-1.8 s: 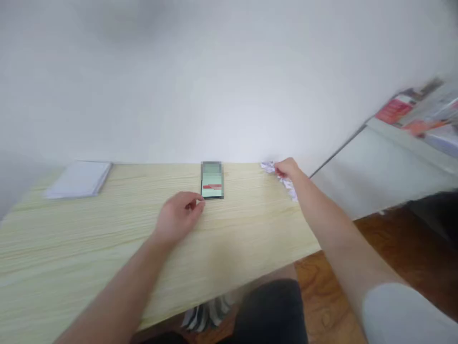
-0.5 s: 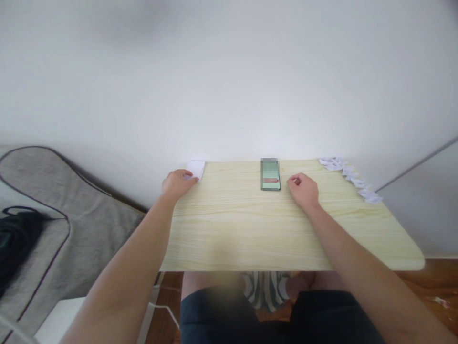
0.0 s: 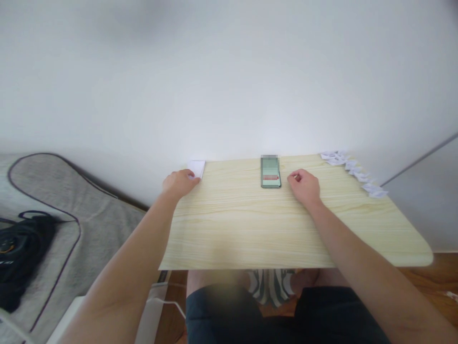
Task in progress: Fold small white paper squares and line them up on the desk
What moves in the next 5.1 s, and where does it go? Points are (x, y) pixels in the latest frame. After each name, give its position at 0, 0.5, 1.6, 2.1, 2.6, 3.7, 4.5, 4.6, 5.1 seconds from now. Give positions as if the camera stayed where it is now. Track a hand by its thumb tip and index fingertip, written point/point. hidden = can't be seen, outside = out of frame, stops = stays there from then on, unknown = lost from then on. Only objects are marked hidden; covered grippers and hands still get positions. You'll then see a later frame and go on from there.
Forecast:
white paper square: (196, 169) (196, 169) (196, 169) (196, 169) (196, 169) (200, 166) (199, 166) (194, 160) (246, 163)
left hand: (200, 179)/(194, 177) (200, 180)/(194, 177) (196, 179)/(193, 178) (196, 176)/(193, 176) (197, 176)/(194, 176) (203, 175)/(197, 176) (194, 172)/(193, 171) (189, 165)/(187, 163) (235, 168)/(235, 168)
right hand: (292, 177)/(291, 178) (292, 177)/(291, 178) (291, 178)/(291, 178) (292, 177)/(290, 178) (292, 177)/(290, 178) (291, 177)/(290, 178) (292, 177)/(290, 178) (292, 177)/(290, 177) (283, 174)/(284, 166)

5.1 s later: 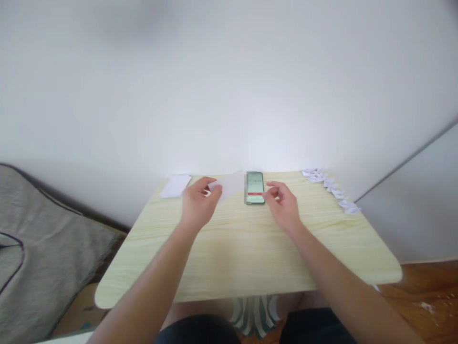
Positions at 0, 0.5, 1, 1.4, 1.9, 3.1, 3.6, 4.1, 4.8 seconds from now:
white paper square: (228, 184) (246, 165) (251, 148) (249, 150) (252, 150) (251, 157) (248, 154) (244, 152) (244, 150)
left hand: (219, 187)/(219, 187) (245, 162)/(247, 154) (248, 147)/(247, 146) (243, 145)/(246, 153) (242, 142)/(242, 161) (243, 147)/(236, 165) (237, 144)/(234, 161) (233, 142)/(231, 159) (239, 144)/(237, 152)
right hand: (266, 193)/(267, 184) (252, 166)/(250, 159) (259, 143)/(264, 143) (257, 146)/(264, 148) (258, 147)/(266, 147) (258, 145)/(258, 155) (255, 151)/(256, 163) (253, 156)/(254, 165) (257, 153)/(253, 150)

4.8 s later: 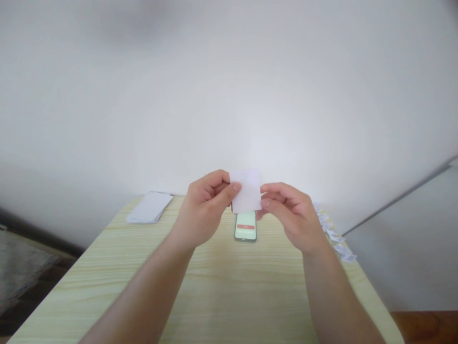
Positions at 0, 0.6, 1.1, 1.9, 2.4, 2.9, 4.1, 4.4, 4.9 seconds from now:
white paper square: (245, 191) (250, 195) (247, 215) (250, 219) (251, 216) (252, 209) (256, 202) (257, 202) (255, 207)
left hand: (241, 186)/(238, 194) (250, 200)/(247, 205) (249, 198)/(251, 206) (249, 208)/(255, 213) (251, 205)/(255, 210) (248, 200)/(252, 206) (251, 195)/(254, 197) stops
right hand: (263, 201)/(257, 194) (268, 202)/(265, 198) (260, 211)/(258, 213) (259, 208)/(261, 208) (259, 205)/(260, 202) (264, 202)/(262, 205) (266, 197)/(259, 197) (267, 198)/(260, 196) (266, 201)/(259, 201)

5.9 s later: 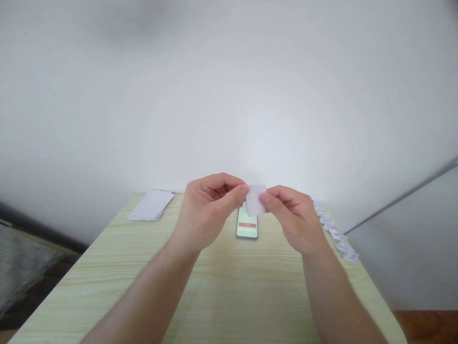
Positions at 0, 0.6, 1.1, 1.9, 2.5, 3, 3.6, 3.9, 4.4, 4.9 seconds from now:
white paper square: (255, 199) (255, 205) (248, 207) (254, 203) (257, 193) (260, 192) (262, 189) (260, 194) (257, 203) (263, 200)
left hand: (249, 189)/(249, 194) (247, 194)/(246, 204) (247, 189)/(246, 198) (245, 194)/(241, 205) (242, 189)/(239, 200) (248, 192)/(246, 202) (249, 195)/(246, 205) (249, 194)/(247, 207) (252, 197)/(251, 212) (260, 202)/(259, 208)
right hand: (264, 195)/(258, 202) (261, 196)/(258, 210) (256, 204)/(253, 215) (262, 194)/(263, 205) (260, 206)/(264, 184) (265, 204)/(264, 197) (263, 207)/(262, 198) (261, 205)/(259, 204) (262, 200)/(260, 200) (267, 197)/(272, 198)

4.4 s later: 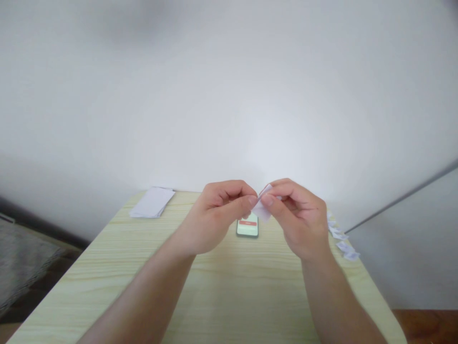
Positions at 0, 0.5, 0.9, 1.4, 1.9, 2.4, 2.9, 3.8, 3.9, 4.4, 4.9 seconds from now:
white paper square: (262, 204) (268, 201) (269, 201) (269, 201) (268, 203) (267, 203) (264, 203) (265, 194) (265, 194) (261, 192) (258, 197)
left hand: (257, 197)/(256, 213) (265, 202)/(263, 209) (267, 202)/(265, 207) (265, 202)/(264, 209) (261, 204)/(261, 206) (255, 201)/(258, 209) (255, 197)/(255, 207) (252, 190)/(250, 198) (251, 190)/(251, 198) (254, 192)/(252, 196) (248, 193)/(240, 206)
right hand: (267, 200)/(265, 201) (272, 198)/(277, 199) (273, 198)/(282, 199) (274, 197)/(284, 199) (273, 199)/(275, 194) (272, 199)/(273, 195) (264, 205)/(262, 203) (265, 201)/(262, 202) (265, 201)/(262, 202) (267, 199)/(262, 203) (265, 206)/(262, 183)

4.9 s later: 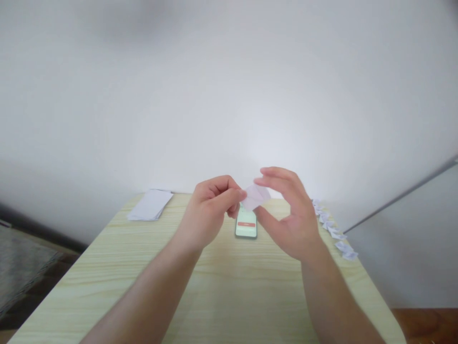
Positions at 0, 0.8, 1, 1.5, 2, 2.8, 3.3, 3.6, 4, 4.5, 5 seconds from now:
white paper square: (254, 196) (259, 205) (261, 208) (263, 212) (260, 201) (259, 199) (259, 199) (261, 199) (263, 194) (264, 195) (258, 188)
left hand: (245, 192)/(237, 206) (249, 200)/(250, 198) (248, 201)/(250, 201) (246, 206)/(253, 207) (254, 203)/(252, 196) (255, 198)/(251, 198) (255, 199)/(252, 197) (259, 201)/(254, 197) (258, 198)/(255, 195) (259, 197)/(256, 198) (253, 191)/(250, 193)
right hand: (262, 205)/(258, 183) (261, 202)/(264, 199) (265, 205)/(266, 204) (268, 207)/(264, 206) (262, 206)/(266, 191) (267, 198)/(264, 190) (267, 197)/(266, 195) (267, 196)/(267, 194) (267, 197)/(269, 187) (264, 200)/(268, 192) (268, 194)/(265, 185)

